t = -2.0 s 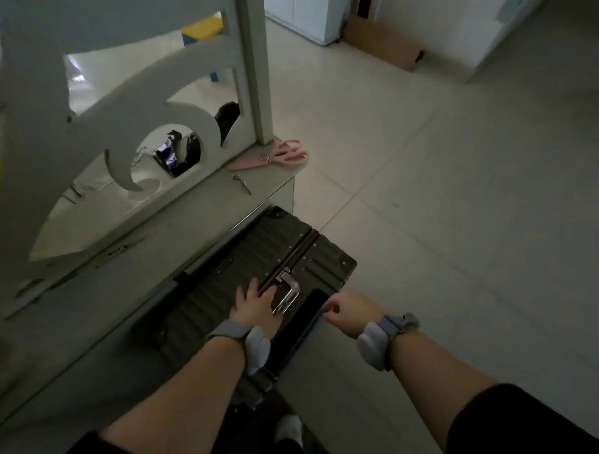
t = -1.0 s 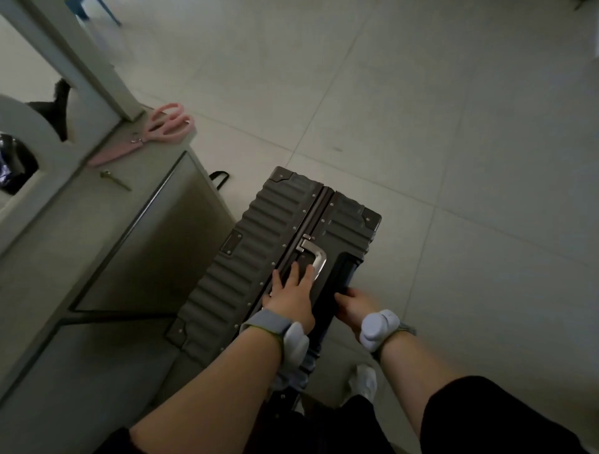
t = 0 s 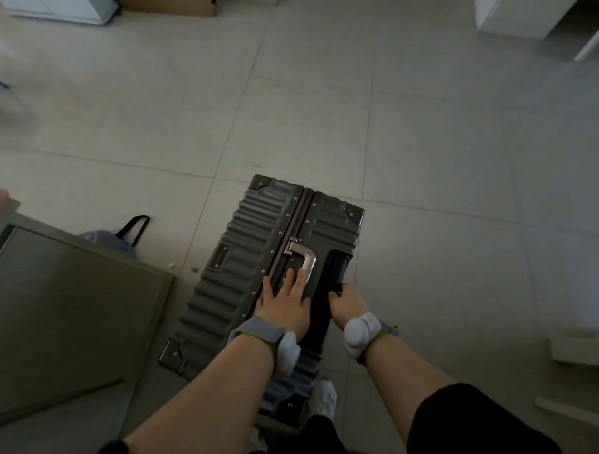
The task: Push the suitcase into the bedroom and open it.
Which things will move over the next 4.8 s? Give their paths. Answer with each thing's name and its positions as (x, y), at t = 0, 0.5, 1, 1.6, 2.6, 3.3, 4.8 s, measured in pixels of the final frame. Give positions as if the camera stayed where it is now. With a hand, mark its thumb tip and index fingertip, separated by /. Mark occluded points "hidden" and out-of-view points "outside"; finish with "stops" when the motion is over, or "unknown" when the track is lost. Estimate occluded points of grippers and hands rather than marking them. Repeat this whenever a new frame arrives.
gray ribbed suitcase: (267, 286) (288, 277) (308, 295) (341, 268) (320, 72) outside outside
left hand: (305, 296)/(300, 268) (311, 271)/(308, 254) (444, 165)/(457, 216) (397, 212)/(411, 185) outside outside outside
right hand: (330, 293)/(326, 294) (357, 242)/(349, 251) (418, 173)/(401, 200) (431, 151)/(409, 129) outside outside outside

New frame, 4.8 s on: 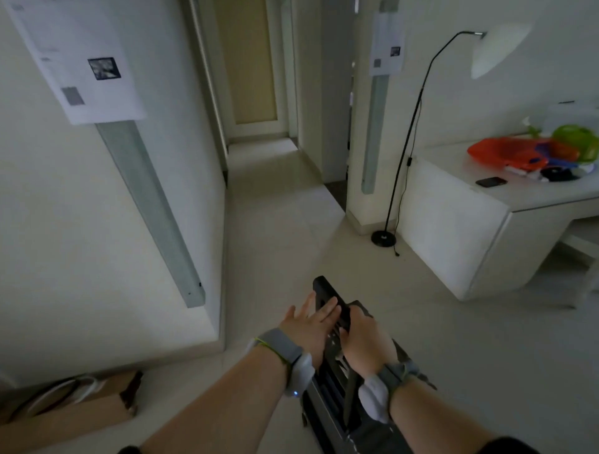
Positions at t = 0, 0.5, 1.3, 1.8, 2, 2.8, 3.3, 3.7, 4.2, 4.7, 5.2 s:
gray ribbed suitcase: (356, 398) (302, 259) (295, 175) (283, 151) (281, 145) (277, 123) (278, 116) (278, 109) (276, 103) (275, 99) (271, 96)
left hand: (321, 345)/(339, 301) (297, 236)/(312, 211) (289, 161)/(298, 149) (280, 139)/(289, 131) (279, 132)/(286, 124) (276, 116)/(282, 110) (277, 108)/(282, 103) (277, 103)/(281, 98) (276, 98)/(280, 95) (272, 93)/(277, 91) (271, 90)/(275, 89)
right hand: (340, 320)/(346, 316) (311, 220)/(317, 219) (296, 154)/(300, 152) (288, 135)/(289, 134) (285, 129)/(287, 129) (280, 112)/(282, 113) (280, 106)/(283, 106) (280, 101)/(282, 101) (278, 96)/(280, 96) (276, 92)/(277, 93) (273, 90)/(275, 91)

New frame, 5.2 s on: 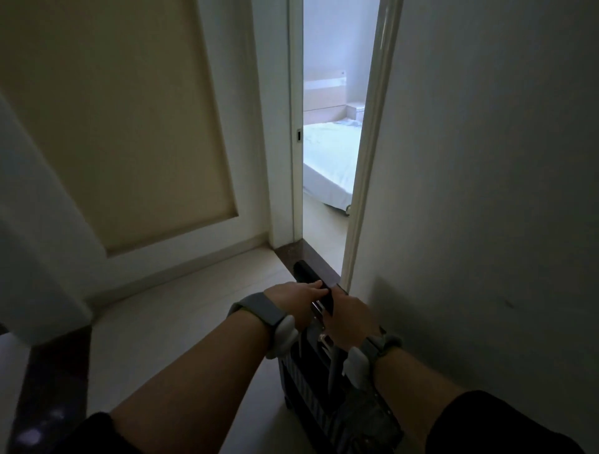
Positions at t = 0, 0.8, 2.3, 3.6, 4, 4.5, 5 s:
gray ribbed suitcase: (335, 393) (267, 243) (300, 160) (384, 134) (410, 126) (434, 123) (461, 117)
left hand: (307, 309)/(331, 284) (267, 191)/(259, 195) (316, 134)/(316, 135) (401, 115)/(407, 114) (425, 113)/(432, 111) (448, 110)/(454, 109) (477, 107)/(483, 107)
right hand: (323, 304)/(327, 296) (259, 200)/(264, 197) (308, 135)/(313, 137) (397, 118)/(402, 119) (426, 117)/(428, 117) (450, 113)/(452, 112) (480, 105)/(481, 109)

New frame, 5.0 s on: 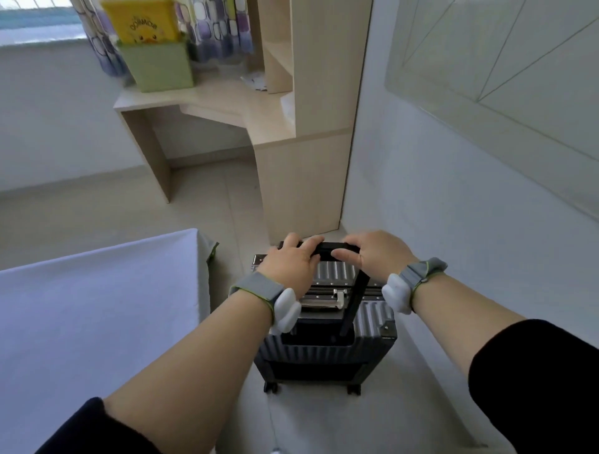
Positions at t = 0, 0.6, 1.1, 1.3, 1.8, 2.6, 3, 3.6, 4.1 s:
gray ribbed suitcase: (323, 326) (322, 238) (317, 208) (313, 195) (315, 185) (318, 179) (318, 175) (314, 179) (312, 179)
left hand: (317, 251)/(321, 233) (326, 186)/(313, 190) (320, 164)/(308, 167) (322, 159)/(310, 162) (306, 144)/(303, 159) (306, 140)/(298, 164) (307, 140)/(302, 156) (307, 140)/(300, 161) (315, 144)/(311, 159)
right hand: (332, 248)/(347, 256) (337, 176)/(362, 191) (326, 157)/(323, 160) (327, 151)/(323, 152) (320, 147)/(318, 150) stops

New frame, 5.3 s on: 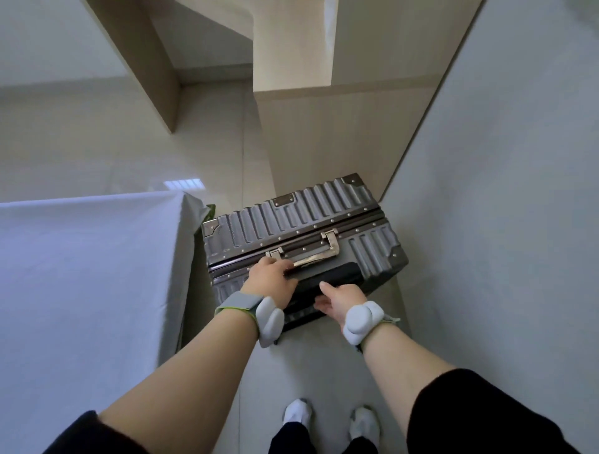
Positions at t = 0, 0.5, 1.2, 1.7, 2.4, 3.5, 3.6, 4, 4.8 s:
gray ribbed suitcase: (301, 245) (301, 247) (301, 249) (298, 262) (294, 266) (304, 277) (305, 278) (303, 279) (291, 336)
left hand: (294, 278)/(293, 264) (292, 294)/(269, 260) (289, 283)/(254, 257) (284, 292)/(243, 266) (287, 311)/(258, 277) (295, 359)/(273, 305) (294, 359)/(274, 304) (298, 363)/(280, 311) (201, 393)/(199, 350)
right hand: (319, 285)/(316, 297) (319, 282)/(326, 286) (341, 303)/(356, 263) (338, 332)/(348, 290) (337, 331)/(354, 292) (338, 315)/(366, 284) (317, 320)/(346, 289) (322, 315)/(344, 278) (275, 397)/(294, 338)

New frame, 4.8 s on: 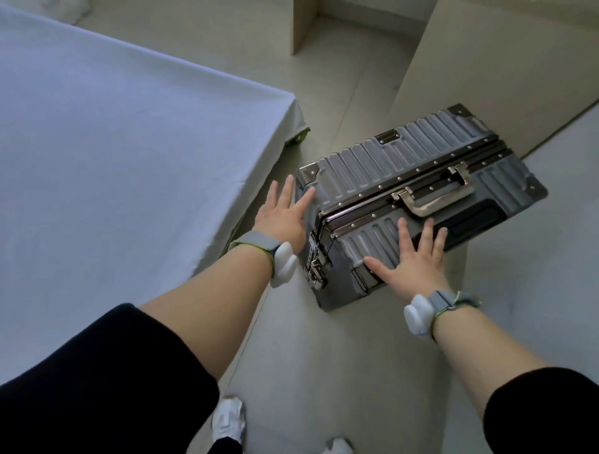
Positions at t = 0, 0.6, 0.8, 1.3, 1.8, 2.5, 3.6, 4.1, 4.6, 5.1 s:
gray ribbed suitcase: (412, 201) (366, 226) (343, 232) (316, 263) (305, 292) (408, 313) (372, 283) (385, 290) (374, 275) (372, 275)
left hand: (295, 221)/(310, 181) (294, 241)/(268, 226) (285, 265)/(253, 253) (274, 297)/(257, 265) (269, 282)/(257, 259) (414, 330)/(413, 270) (433, 355)/(447, 319) (401, 340)/(411, 312) (406, 336)/(413, 308) (368, 317)/(370, 285)
right hand: (365, 256)/(403, 216) (373, 268)/(398, 235) (375, 240)/(398, 218) (331, 203)/(340, 216) (325, 193)/(327, 212) (495, 255)/(483, 255) (451, 306)/(452, 315) unknown

